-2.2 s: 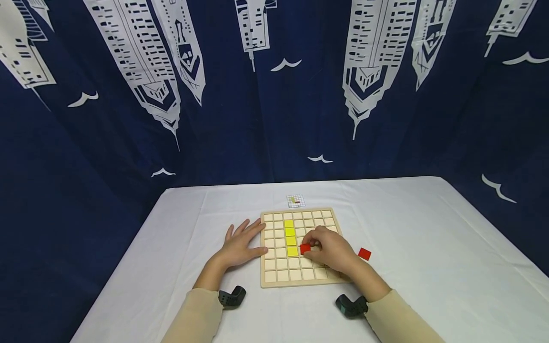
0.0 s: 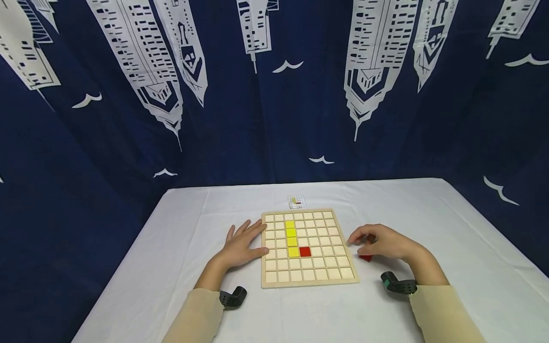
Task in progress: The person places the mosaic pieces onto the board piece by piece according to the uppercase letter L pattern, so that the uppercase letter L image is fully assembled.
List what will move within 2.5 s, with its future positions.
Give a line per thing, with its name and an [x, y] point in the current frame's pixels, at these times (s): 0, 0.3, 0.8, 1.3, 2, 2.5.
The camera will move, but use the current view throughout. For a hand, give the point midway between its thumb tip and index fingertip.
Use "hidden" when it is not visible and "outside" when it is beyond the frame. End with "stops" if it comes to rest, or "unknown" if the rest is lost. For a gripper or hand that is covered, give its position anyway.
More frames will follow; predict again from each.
red square mosaic tile: [365, 256] [365, 256] [365, 255] [362, 253] [351, 243] [334, 241]
right hand: [358, 248] [367, 253] [371, 256] [368, 255] [356, 244] [340, 243]

